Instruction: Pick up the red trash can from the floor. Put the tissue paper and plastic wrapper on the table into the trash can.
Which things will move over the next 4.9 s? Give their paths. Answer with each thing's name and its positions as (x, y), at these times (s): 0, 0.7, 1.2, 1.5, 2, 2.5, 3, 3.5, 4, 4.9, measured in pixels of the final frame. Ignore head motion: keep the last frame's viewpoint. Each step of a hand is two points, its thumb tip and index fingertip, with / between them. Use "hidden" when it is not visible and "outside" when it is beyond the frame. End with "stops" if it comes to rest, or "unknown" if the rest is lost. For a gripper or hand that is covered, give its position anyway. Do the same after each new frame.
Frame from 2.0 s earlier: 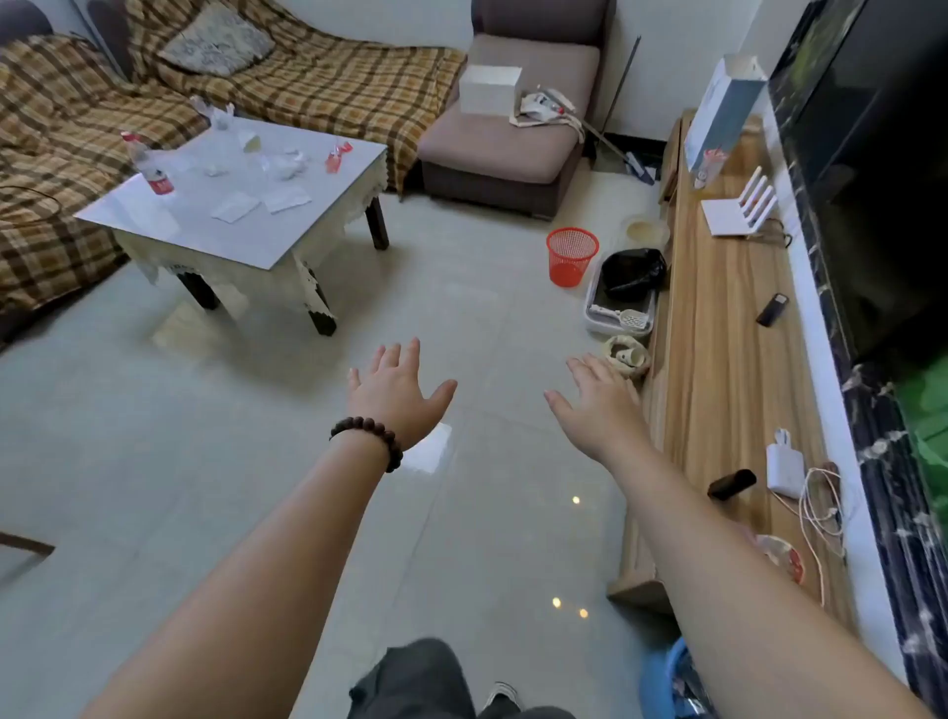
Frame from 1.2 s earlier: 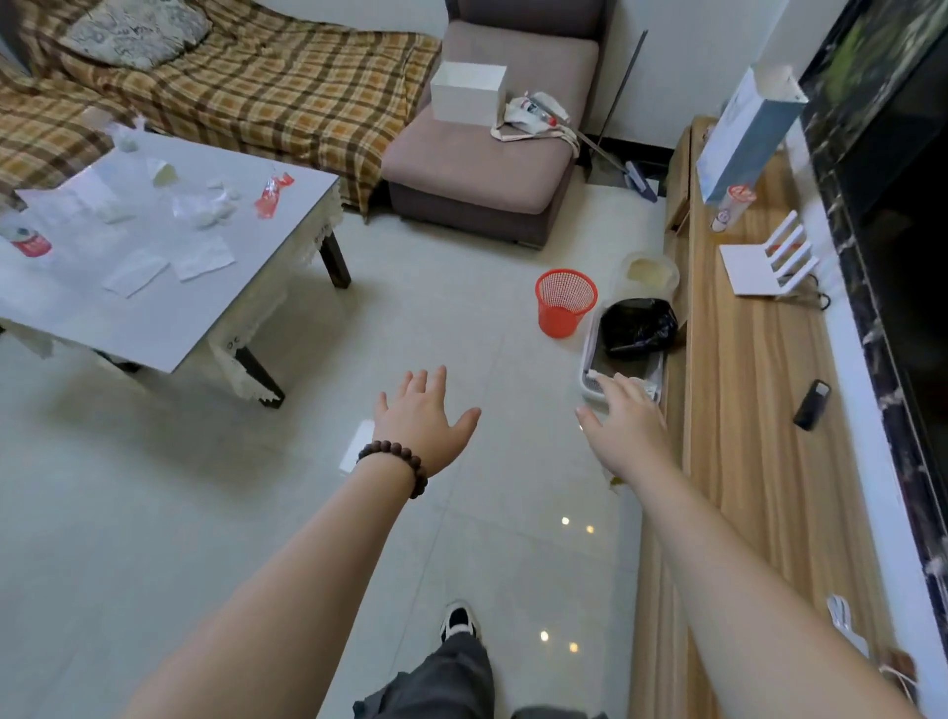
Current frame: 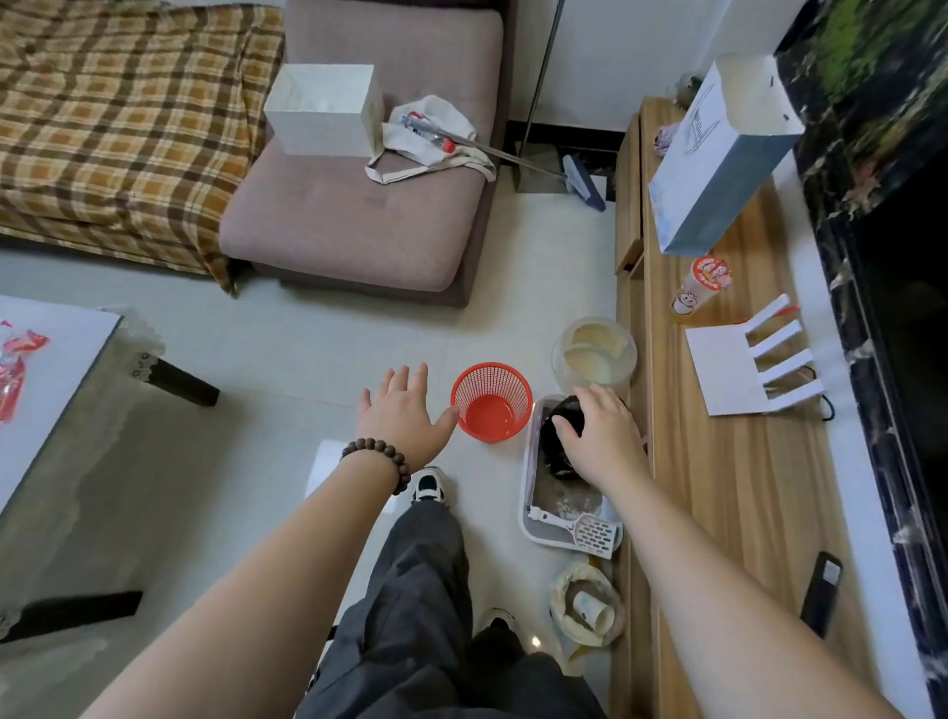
red mesh trash can: (492, 402) (492, 402) (492, 408) (492, 395) (479, 278) (354, 209) (78, 324) outside outside outside
left hand: (452, 401)/(418, 357) (461, 323)/(445, 299) (468, 386)/(454, 369) (468, 370)/(463, 358) (417, 246)/(417, 216) (258, 182)/(244, 151) outside outside outside outside
right hand: (558, 415)/(575, 397) (524, 348)/(542, 334) (516, 406)/(531, 390) (520, 392)/(525, 379) (532, 255)/(533, 229) (414, 155)/(401, 125) (96, 236)/(64, 219) outside outside outside

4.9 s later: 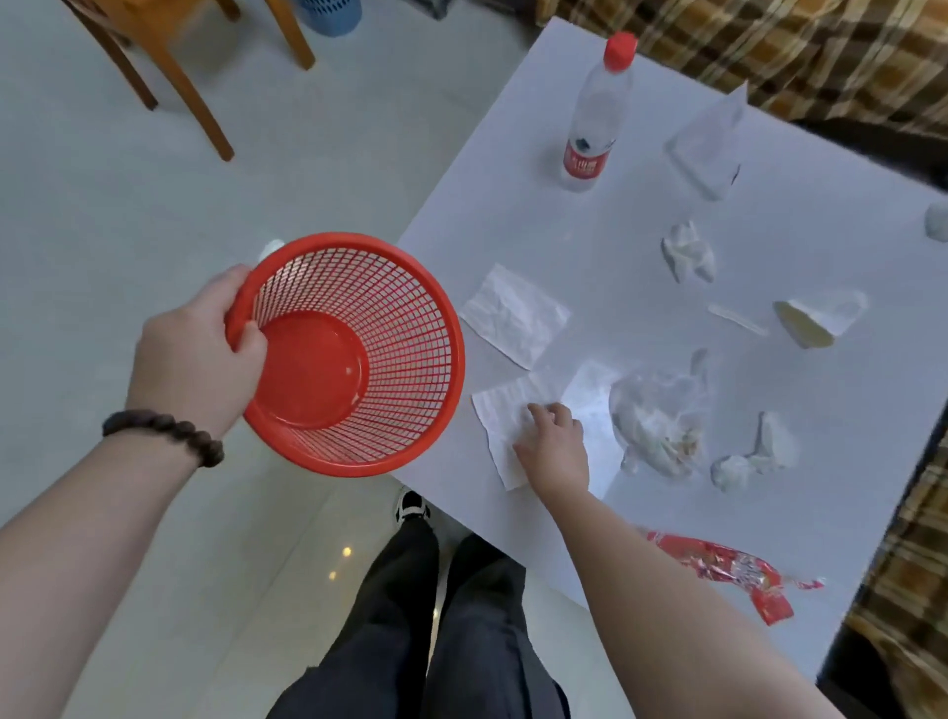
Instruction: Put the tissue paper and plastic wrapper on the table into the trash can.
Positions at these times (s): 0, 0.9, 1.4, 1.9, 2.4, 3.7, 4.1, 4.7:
red mesh trash can: (345, 354) (361, 321) (342, 294) (337, 300) (364, 326) (593, 500) (604, 519) (692, 560)
flat white tissue sheet: (511, 426) (391, 298) (327, 307) (340, 314) (344, 337) (572, 540) (572, 557) (664, 611)
flat white tissue sheet: (514, 314) (514, 314) (514, 314) (499, 305) (457, 285) (589, 495) (595, 513) (641, 551)
red plastic wrapper: (726, 568) (726, 568) (726, 568) (726, 568) (726, 568) (703, 559) (724, 530) (620, 480)
left hand: (253, 321)/(252, 262) (264, 279)/(263, 217) (240, 267)/(236, 207) (257, 279)/(232, 215) (266, 297)/(271, 240) (526, 487)/(519, 419) (532, 521)/(522, 452) (588, 545)/(592, 484)
right hand: (527, 446)/(529, 413) (433, 316)/(422, 310) (478, 301)/(486, 283) (518, 339)/(517, 326) (496, 315)/(490, 321) (737, 593)/(727, 554) (757, 564)/(745, 560) (650, 558)/(650, 500)

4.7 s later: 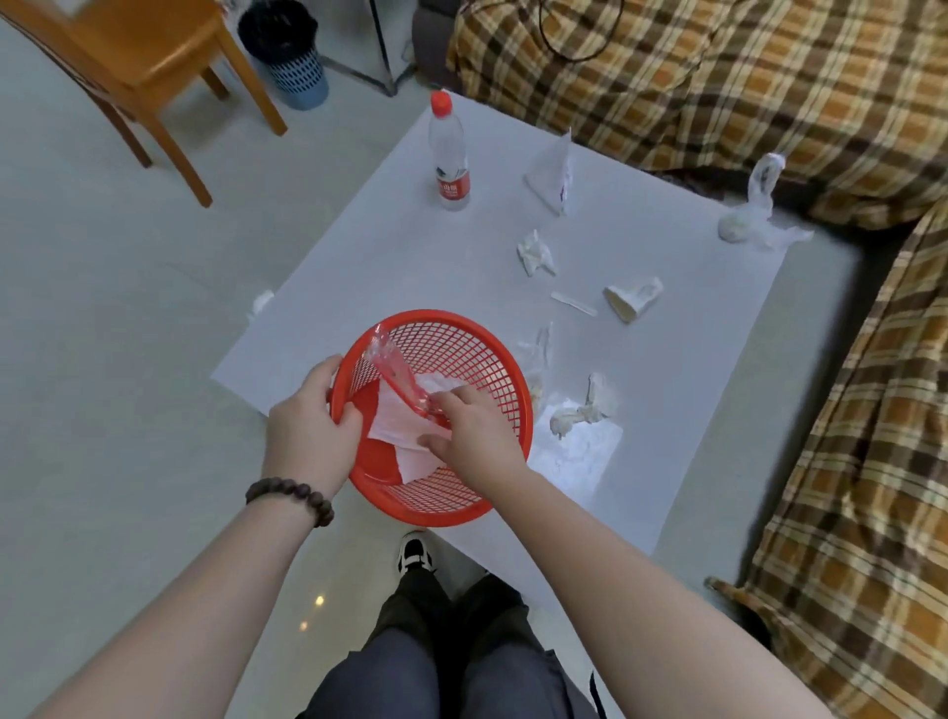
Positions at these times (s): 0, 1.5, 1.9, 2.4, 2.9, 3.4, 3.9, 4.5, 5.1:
red mesh trash can: (431, 417) (386, 356) (414, 354) (438, 328) (446, 322) (453, 359) (406, 492) (610, 706) outside
flat white tissue sheet: (415, 457) (377, 397) hidden hidden hidden hidden hidden hidden hidden
flat white tissue sheet: (403, 417) (316, 318) hidden hidden hidden hidden hidden hidden hidden
red plastic wrapper: (403, 377) (381, 252) (393, 290) (449, 278) (457, 269) (421, 293) (367, 572) outside outside
clear plastic bag with scraps: (535, 374) (410, 324) (394, 354) (419, 326) (421, 319) (400, 348) (374, 504) outside (939, 511)
twisted white tissue: (585, 406) (585, 406) (585, 406) (573, 412) (564, 355) (426, 354) (357, 561) outside (887, 568)
left hand: (348, 397)/(353, 357) (317, 344)/(321, 305) (342, 335)/(343, 299) (371, 316)/(371, 279) (378, 302)/(376, 265) (353, 348)/(348, 299) (281, 506)/(273, 450) outside/(479, 649) (875, 497)/(891, 439)
right hand: (421, 430)/(432, 397) (428, 344)/(421, 340) (446, 346)/(449, 324) (575, 423)/(573, 406) (577, 356)/(570, 350) (451, 356)/(440, 342) (503, 490)/(518, 437) (745, 716)/(749, 631) outside

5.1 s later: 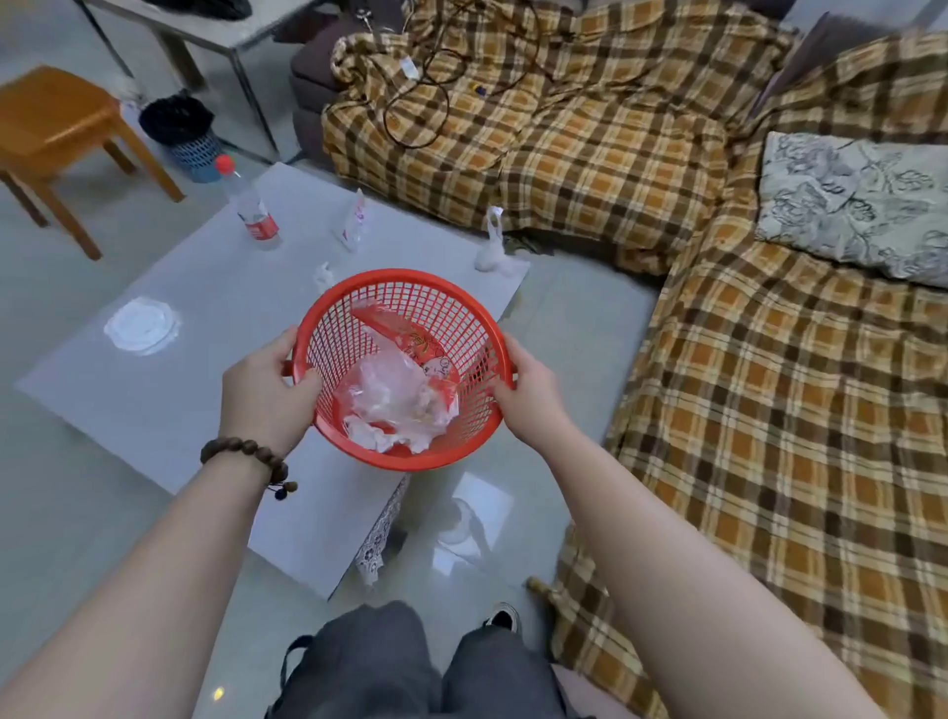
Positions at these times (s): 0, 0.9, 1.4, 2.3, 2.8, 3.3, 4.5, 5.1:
red mesh trash can: (401, 369) (270, 261) (317, 317) (323, 320) (305, 347) (308, 374) (307, 330) (324, 283)
red plastic wrapper: (407, 341) (255, 233) (296, 306) (285, 318) (271, 340) (274, 364) (277, 321) (274, 278)
clear plastic bag with scraps: (394, 390) (265, 267) (323, 322) (323, 331) (298, 357) (299, 382) (291, 339) (307, 301)
twisted white tissue: (376, 436) (276, 255) (343, 313) (348, 318) (333, 344) (333, 373) (315, 331) (335, 280)
white paper cup: (395, 313) (395, 313) (395, 313) (321, 299) (323, 341) (327, 364) (323, 326) (348, 284)
thin white paper strip: (353, 318) (353, 318) (353, 318) (353, 318) (353, 318) (341, 326) (329, 312) hidden
crumpled white tissue: (324, 276) (324, 276) (324, 276) (324, 276) (324, 276) (324, 276) (338, 295) (309, 271)
left hand: (312, 368)/(327, 333) (208, 278)/(202, 262) (291, 352)/(268, 341) (300, 352)/(269, 358) (283, 378)/(244, 392) (292, 404)/(252, 433) (282, 364)/(248, 364) (297, 320)/(262, 318)
right hand: (498, 381)/(483, 334) (337, 238)/(316, 218) (384, 293)/(360, 270) (341, 301)/(297, 286) (344, 303)/(337, 291) (348, 315)/(349, 319) (345, 285)/(332, 292) (315, 258)/(293, 260)

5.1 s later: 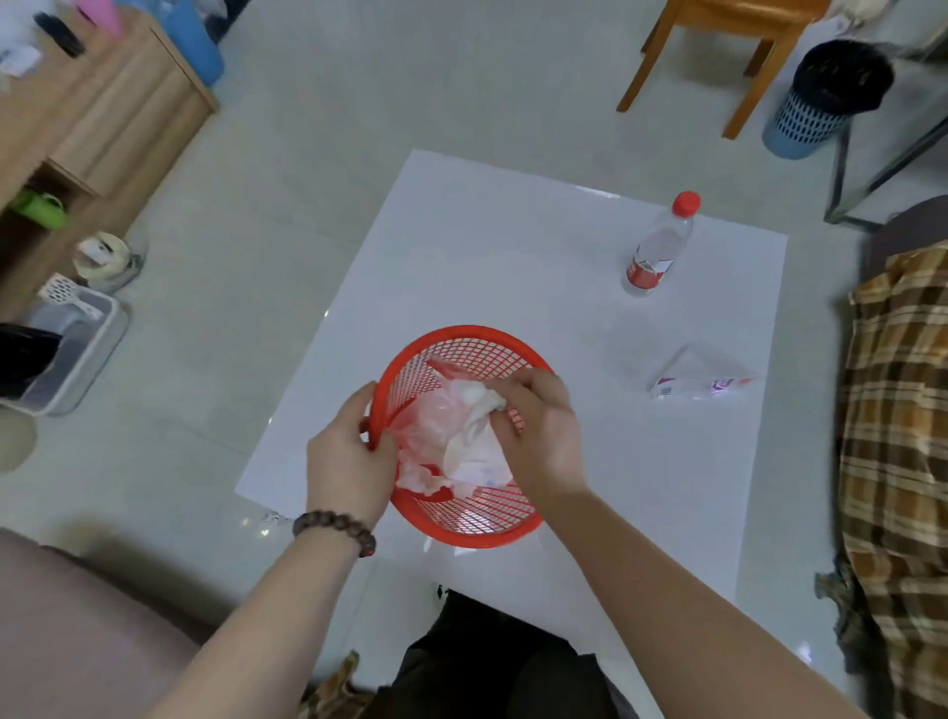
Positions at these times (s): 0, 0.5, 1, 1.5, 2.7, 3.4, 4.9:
red mesh trash can: (465, 436) (531, 508) (612, 589) (606, 652) (742, 632) (806, 592) (719, 482)
red plastic wrapper: (450, 371) (521, 444) (625, 543) (617, 597) (737, 560) (799, 544) (679, 464)
clear plastic bag with scraps: (425, 426) (486, 487) (582, 575) (584, 631) (704, 605) (795, 589) (710, 489)
white paper cup: (483, 464) (522, 551) (639, 632) (641, 680) (774, 690) (877, 619) (746, 458)
crumpled white tissue: (474, 411) (472, 516) (559, 607) (570, 667) hidden hidden hidden
knotted white plastic bag: hidden hidden (724, 665) (693, 643) (678, 660) (777, 656) (736, 532)
clear wrapper with purple print: (699, 375) (699, 375) (699, 375) (699, 375) (699, 375) (699, 375) (676, 380)
left hand: (382, 429)/(381, 384) (448, 467)/(456, 434) (533, 570)/(534, 529) (536, 653)/(522, 603) (632, 610)/(629, 553) (779, 688)/(712, 628) (748, 565)/(697, 568)
right hand: (501, 411)/(489, 383) (525, 505)/(535, 443) (749, 665)/(775, 602) (713, 634)/(707, 601) (754, 668)/(757, 579) outside (711, 386)/(672, 354)

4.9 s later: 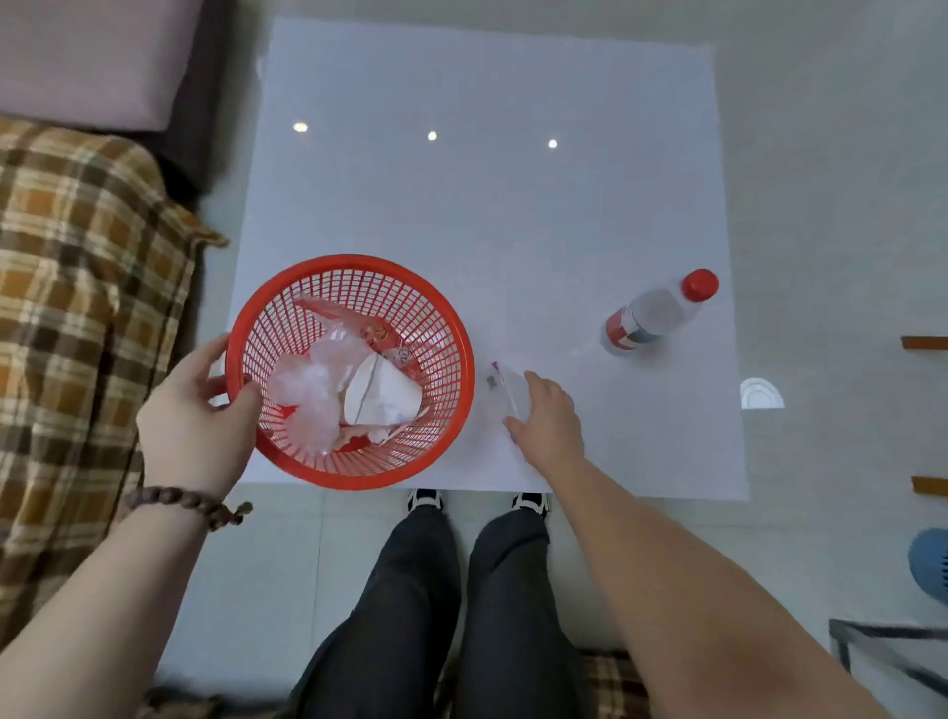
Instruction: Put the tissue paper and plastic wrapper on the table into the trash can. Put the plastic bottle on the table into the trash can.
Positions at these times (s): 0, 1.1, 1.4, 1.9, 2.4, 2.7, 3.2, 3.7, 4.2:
red mesh trash can: (350, 371) (504, 345) (521, 331) (506, 328) (574, 284) (581, 322) (576, 306) (631, 326) (883, 383)
red plastic wrapper: (355, 323) (473, 288) (507, 285) (493, 287) (521, 230) (509, 268) (517, 263) (573, 263) (844, 304)
white paper cup: (381, 391) (502, 368) (543, 360) (533, 361) (597, 326) (594, 368) (607, 352) (651, 372) (878, 433)
thin white paper strip: hidden hidden (567, 392) (561, 389) (634, 364) (627, 407) (639, 399) (683, 420) (897, 486)
clear wrapper with purple print: (507, 387) (454, 372) (485, 359) (473, 364) (526, 327) (524, 365) (534, 358) (567, 365) (803, 399)
plastic bottle with red cap: (656, 313) (656, 313) (656, 313) (672, 288) (671, 188) (622, 267) (653, 267) (689, 294) (896, 375)
left hand: (252, 386)/(235, 334) (393, 337)/(372, 287) (422, 328)/(399, 283) (410, 325)/(382, 286) (451, 283)/(431, 229) (460, 309)/(454, 245) (436, 319)/(423, 253) (469, 309)/(476, 238) (727, 317)/(777, 259)
right hand: (503, 415)/(531, 371) (459, 371)/(481, 286) (672, 275)/(710, 227) (725, 274)/(726, 241) (795, 196)/(830, 114) (711, 306)/(726, 257) (774, 324)/(796, 249) (849, 236)/(786, 233) outside

